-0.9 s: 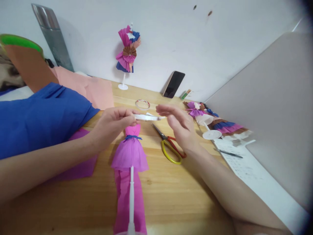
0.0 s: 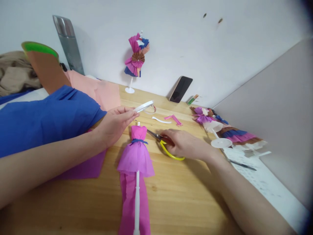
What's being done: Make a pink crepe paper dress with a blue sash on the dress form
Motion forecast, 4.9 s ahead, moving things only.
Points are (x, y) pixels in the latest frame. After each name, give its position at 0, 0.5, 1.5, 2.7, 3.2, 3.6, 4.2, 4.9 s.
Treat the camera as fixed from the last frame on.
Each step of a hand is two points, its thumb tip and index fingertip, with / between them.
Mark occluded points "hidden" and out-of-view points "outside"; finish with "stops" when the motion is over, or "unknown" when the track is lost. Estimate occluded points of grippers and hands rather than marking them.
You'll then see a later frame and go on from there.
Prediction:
white tape roll: (143, 107) (147, 108) (142, 114) (144, 115) (139, 113) (141, 106) (137, 78) (160, 135)
yellow and red handled scissors: (165, 143) (173, 136) (170, 139) (173, 150) (172, 148) (175, 145) (170, 150) (172, 155)
left hand: (139, 111)/(133, 115) (141, 114)/(137, 117) (143, 115)/(137, 118) (137, 112)/(135, 117) (135, 108)/(134, 112) (136, 107)/(136, 115) (131, 89)/(129, 99) (153, 135)/(150, 146)
right hand: (169, 143)/(160, 137) (178, 143)/(159, 136) (169, 143)/(168, 141) (176, 148)/(165, 148) (172, 146)/(158, 141) (177, 144)/(169, 140) (174, 148)/(169, 144) (172, 147)/(168, 158)

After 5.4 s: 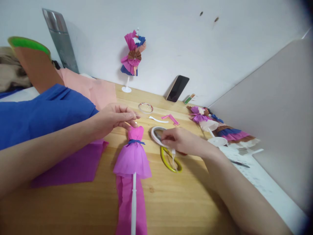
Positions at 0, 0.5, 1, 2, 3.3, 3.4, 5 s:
small strip of clear tape: (136, 122) (146, 127) (142, 118) (141, 126) (141, 121) (142, 121) (141, 126)
left hand: (139, 117)/(135, 121) (146, 128)/(141, 133) (140, 118)/(137, 122) (130, 125)/(133, 125) (134, 126)/(135, 127) (133, 125)/(136, 124) (133, 132)/(134, 134)
right hand: (165, 142)/(167, 148) (149, 128)/(149, 126) (147, 118)/(153, 125) (146, 124)/(150, 130) (147, 122)/(149, 126) (148, 122)/(150, 126) (147, 126)/(150, 131)

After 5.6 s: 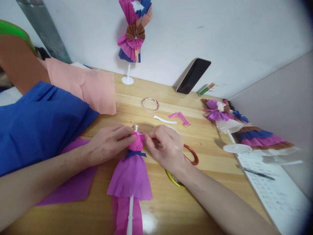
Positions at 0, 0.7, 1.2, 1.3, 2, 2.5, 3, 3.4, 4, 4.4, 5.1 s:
small strip of clear tape: (141, 133) (140, 133) (141, 134) (142, 132) (147, 135) (147, 133) (145, 134) (140, 136) (142, 135) (148, 130) (145, 132)
left hand: (132, 142)/(137, 141) (135, 132)/(138, 134) (134, 135)/(137, 136) (133, 136)/(136, 136) (130, 141)/(135, 143) (128, 138)/(135, 140) (132, 132)/(137, 132) (134, 131)/(136, 136) (134, 131)/(135, 136) (133, 133)/(139, 138) (132, 137)/(136, 140)
right hand: (148, 133)/(151, 145) (147, 132)/(151, 143) (149, 133)/(151, 143) (150, 131)/(153, 140) (150, 132)/(153, 138) (150, 131)/(152, 137) (149, 131)/(154, 138) (146, 134)/(150, 143) (152, 136)/(154, 143) (155, 130)/(159, 139) (154, 132)/(158, 140)

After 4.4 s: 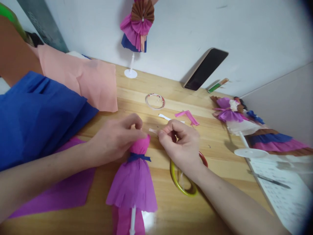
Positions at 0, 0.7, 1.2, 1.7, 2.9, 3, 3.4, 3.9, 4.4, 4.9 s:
small strip of clear tape: (154, 131) (149, 133) (144, 136) (144, 134) (143, 135) (143, 135) (142, 135) (147, 136) (147, 134) hidden
left hand: (136, 135)/(143, 140) (135, 139)/(139, 143) (135, 142)/(141, 142) (134, 143)/(140, 141) (134, 131)/(134, 136) (135, 130)/(136, 133) (135, 131)/(138, 134) (141, 141)/(140, 143) (141, 139)/(138, 142) (142, 141)/(139, 145)
right hand: (162, 132)/(166, 142) (160, 134)/(165, 144) (157, 135)/(158, 148) (154, 133)/(158, 149) (150, 133)/(157, 149) (150, 133)/(157, 148) (149, 132)/(155, 147) (151, 135)/(158, 147) (155, 135)/(161, 145) (155, 134)/(161, 143)

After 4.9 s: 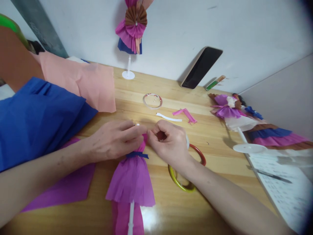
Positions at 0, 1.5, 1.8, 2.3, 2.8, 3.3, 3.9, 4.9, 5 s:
left hand: (139, 139)/(136, 143) (132, 130)/(138, 135) (131, 132)/(138, 137) (133, 129)/(139, 130) (134, 129)/(137, 133) (135, 131)/(139, 134) (135, 131)/(139, 135) (134, 134)/(139, 137) (134, 136)/(138, 138)

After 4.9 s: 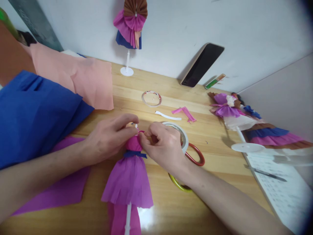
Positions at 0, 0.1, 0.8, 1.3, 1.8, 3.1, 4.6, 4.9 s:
left hand: (131, 133)/(136, 136) (132, 135)/(136, 137) (133, 127)/(133, 130) (136, 132)/(131, 138) (135, 132)/(130, 142) (136, 135)/(140, 133) (136, 137)/(129, 148) (139, 140)/(136, 150)
right hand: (145, 133)/(151, 142) (145, 133)/(151, 143) (143, 130)/(150, 141) (145, 132)/(151, 142) (144, 132)/(151, 142) (145, 133)/(153, 143) (156, 133)/(150, 122) (142, 143)/(138, 138)

